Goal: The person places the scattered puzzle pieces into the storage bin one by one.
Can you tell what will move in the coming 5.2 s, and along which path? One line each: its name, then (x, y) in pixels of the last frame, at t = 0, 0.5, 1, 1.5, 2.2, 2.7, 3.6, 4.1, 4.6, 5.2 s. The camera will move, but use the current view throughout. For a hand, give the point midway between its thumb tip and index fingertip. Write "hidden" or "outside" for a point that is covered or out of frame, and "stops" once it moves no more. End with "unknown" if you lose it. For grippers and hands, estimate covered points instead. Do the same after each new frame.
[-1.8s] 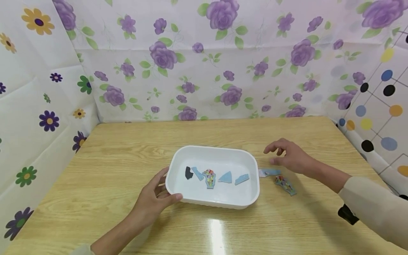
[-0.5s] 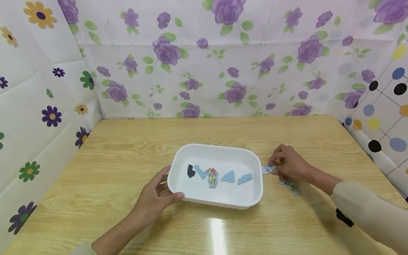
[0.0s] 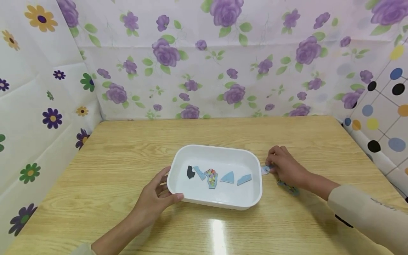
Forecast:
long light blue puzzle piece: (267, 169) (269, 165) (273, 152) (265, 148) (249, 146) (234, 147) (199, 165) (186, 185) (192, 188) (192, 188)
right hand: (264, 168) (267, 163) (272, 153) (264, 148) (249, 145) (235, 146) (200, 162) (187, 180) (184, 176) (199, 176)

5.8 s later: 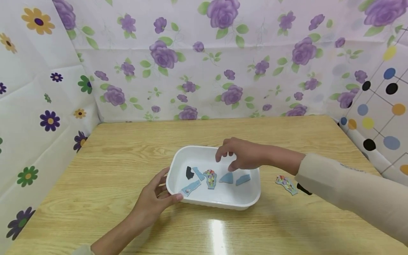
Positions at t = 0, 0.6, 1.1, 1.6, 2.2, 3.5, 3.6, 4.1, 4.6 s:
multicolored patterned puzzle piece: (286, 185) (286, 185) (286, 185) (286, 185) (286, 185) (287, 185) (287, 185) (287, 184) (289, 177)
right hand: (219, 166) (237, 158) (268, 154) (283, 171) (285, 180) (282, 183) (281, 184) (281, 184) (282, 176)

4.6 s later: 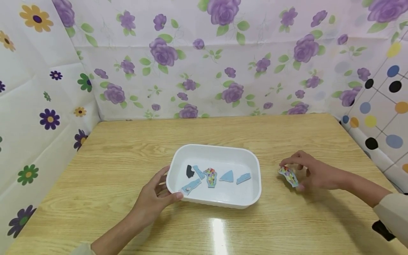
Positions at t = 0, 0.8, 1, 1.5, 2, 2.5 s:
multicolored patterned puzzle piece: (289, 176) (275, 158) (263, 157) (246, 162) (230, 178) (225, 192)
right hand: (282, 175) (268, 157) (259, 157) (242, 164) (228, 179) (226, 178)

